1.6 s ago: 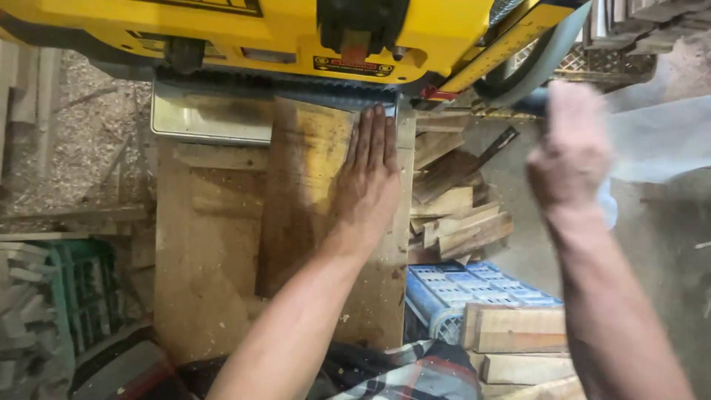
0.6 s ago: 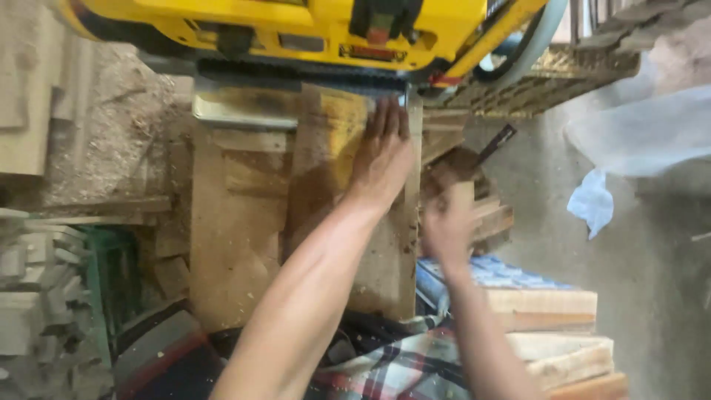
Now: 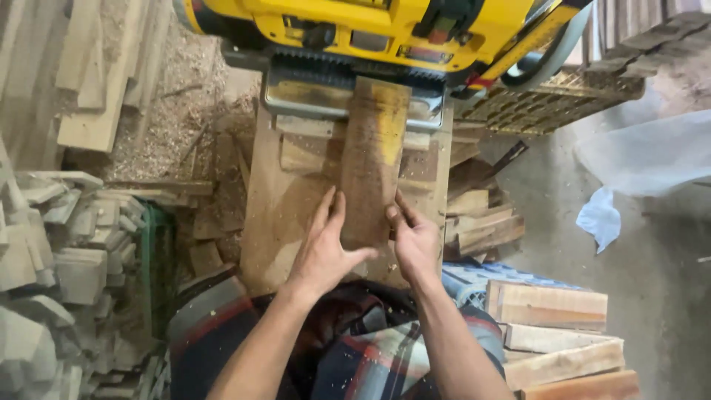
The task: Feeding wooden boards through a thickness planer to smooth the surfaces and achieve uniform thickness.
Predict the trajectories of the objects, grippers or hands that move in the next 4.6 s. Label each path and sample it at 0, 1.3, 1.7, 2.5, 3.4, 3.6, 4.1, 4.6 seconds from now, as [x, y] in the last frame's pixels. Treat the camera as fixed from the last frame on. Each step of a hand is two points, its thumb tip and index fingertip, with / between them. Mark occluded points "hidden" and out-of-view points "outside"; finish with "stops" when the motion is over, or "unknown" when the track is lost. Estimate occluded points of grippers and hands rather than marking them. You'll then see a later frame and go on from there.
brown board with yellow patch: [372, 164] [373, 146] [373, 146] [373, 146] [368, 163] [373, 152] [371, 152] [364, 150]
left hand: [378, 256]/[342, 193] [439, 168]/[443, 112] [437, 168]/[443, 114] [436, 165]/[442, 118] [363, 237]/[329, 196] [378, 241]/[339, 180] [355, 243]/[333, 175] [424, 164]/[439, 110]
right hand: [388, 208]/[395, 192] outside/[591, 27] [511, 84]/[515, 65] [528, 91]/[530, 83] [386, 219]/[395, 200] [390, 201]/[401, 182] [384, 201]/[397, 183] [582, 87]/[634, 37]

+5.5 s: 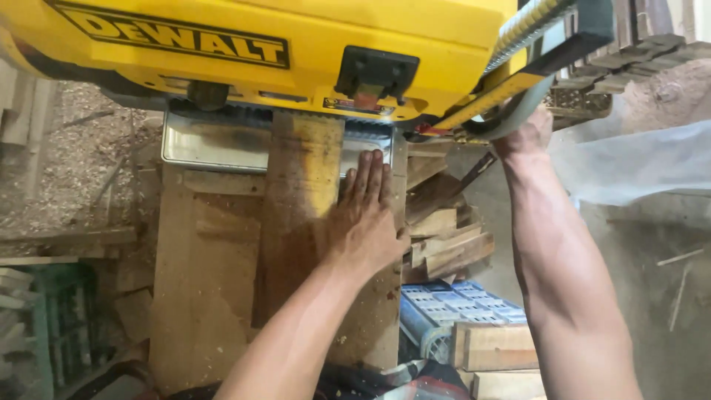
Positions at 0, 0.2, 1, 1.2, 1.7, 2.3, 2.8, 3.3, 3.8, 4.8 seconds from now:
brown board with yellow patch: [298, 213] [298, 213] [307, 217] [309, 193] [306, 180] [309, 147] [311, 139] [314, 132] [316, 123] hidden
left hand: [404, 231]/[384, 167] [398, 230]/[384, 163] [290, 363]/[274, 282] [288, 301]/[280, 252] [285, 275]/[278, 228] [293, 211]/[291, 171] [289, 186]/[264, 148] [290, 166]/[273, 153] [289, 148]/[271, 148] [291, 165]/[264, 148]
right hand: [504, 109]/[500, 84] [506, 86]/[510, 58] [314, 309]/[335, 284] [315, 268]/[338, 249] [315, 244]/[331, 227] [299, 214]/[328, 178] [323, 187]/[348, 159] [329, 165]/[355, 166] [328, 154]/[356, 160] [322, 150]/[347, 158]

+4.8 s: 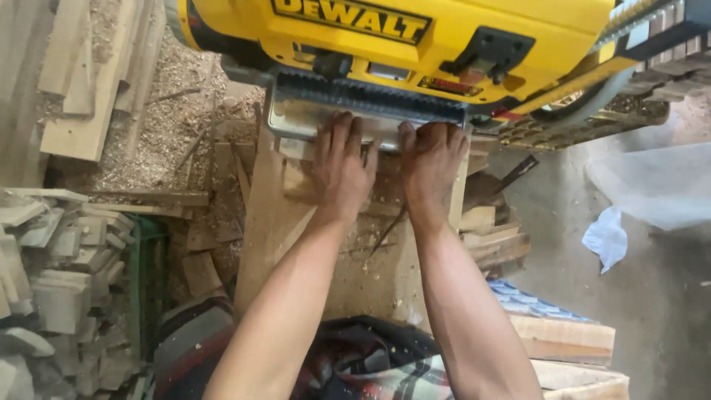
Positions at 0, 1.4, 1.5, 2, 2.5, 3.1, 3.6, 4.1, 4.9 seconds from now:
grey planer handwheel with crank handle: [584, 93] [592, 94] [586, 90] [589, 100] [601, 92] hidden hidden hidden hidden
left hand: [378, 139]/[358, 122] [481, 215]/[466, 150] [480, 214]/[464, 149] [476, 208]/[463, 150] [472, 208]/[466, 148] [475, 244]/[470, 187] outside outside outside
right hand: [401, 130]/[422, 139] [572, 95]/[567, 109] [576, 126]/[569, 120] [605, 126]/[602, 119] [667, 86]/[692, 40] outside outside outside outside

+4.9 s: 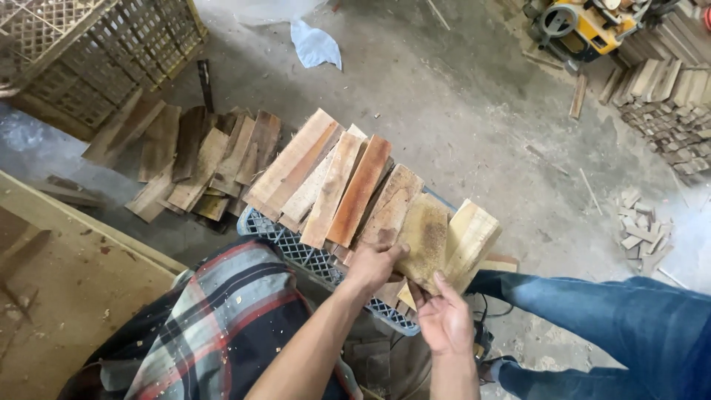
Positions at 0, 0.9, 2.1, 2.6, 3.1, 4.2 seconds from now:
tan board with dark patch: [422, 240] [65, 245] outside outside outside outside
left hand: [408, 245]/[406, 254] [126, 314]/[121, 292] outside [5, 195]/outside [5, 200]/outside outside
right hand: [435, 276]/[431, 270] [157, 293]/[151, 270] outside outside outside outside

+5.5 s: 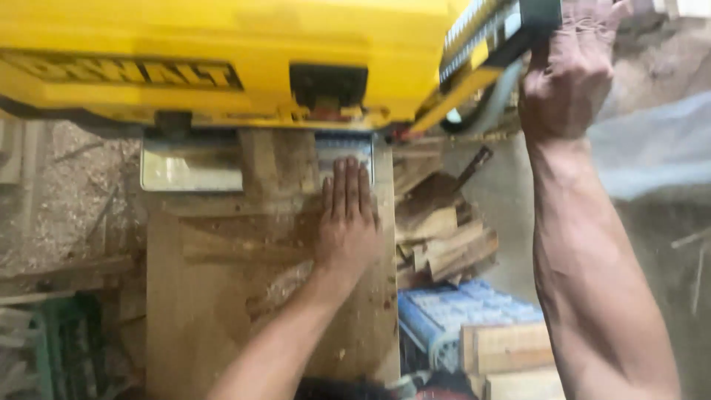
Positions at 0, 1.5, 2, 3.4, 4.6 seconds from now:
grey planer handwheel with crank handle: [483, 94] [479, 112] stops
tan board with dark patch: [279, 164] [271, 158] [274, 141] hidden hidden
left hand: [376, 209]/[361, 169] [262, 194]/[240, 165] [260, 161]/[239, 154] [297, 250]/[256, 183] [290, 250]/[255, 183]
right hand: [543, 32]/outside [288, 186]/[305, 183] [290, 156]/[322, 165] [303, 241]/[307, 179] [313, 242]/[308, 177]

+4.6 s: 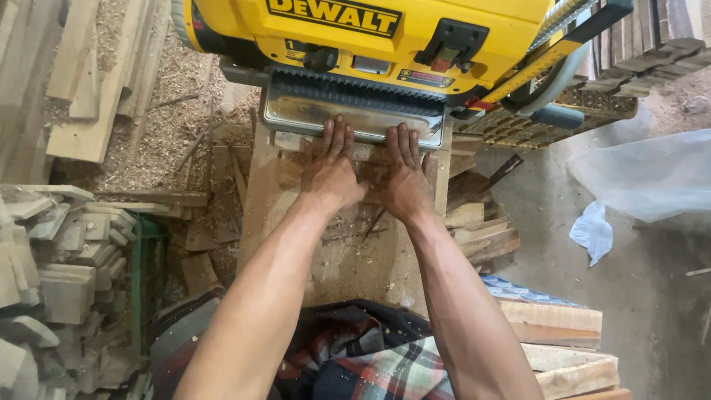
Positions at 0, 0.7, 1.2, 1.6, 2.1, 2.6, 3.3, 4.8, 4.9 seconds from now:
pale yellow board: hidden hidden hidden outside outside outside outside [371, 142] [372, 133]
left hand: [368, 186]/[348, 128] [364, 184]/[348, 130] [356, 188]/[348, 129] [514, 381]/[529, 348] outside outside outside [354, 198]/[345, 172] [354, 180]/[346, 158]
right hand: [387, 183]/[392, 128] [378, 184]/[392, 131] [484, 351]/[490, 328] outside outside outside outside [382, 197]/[380, 169] [390, 179]/[382, 151]

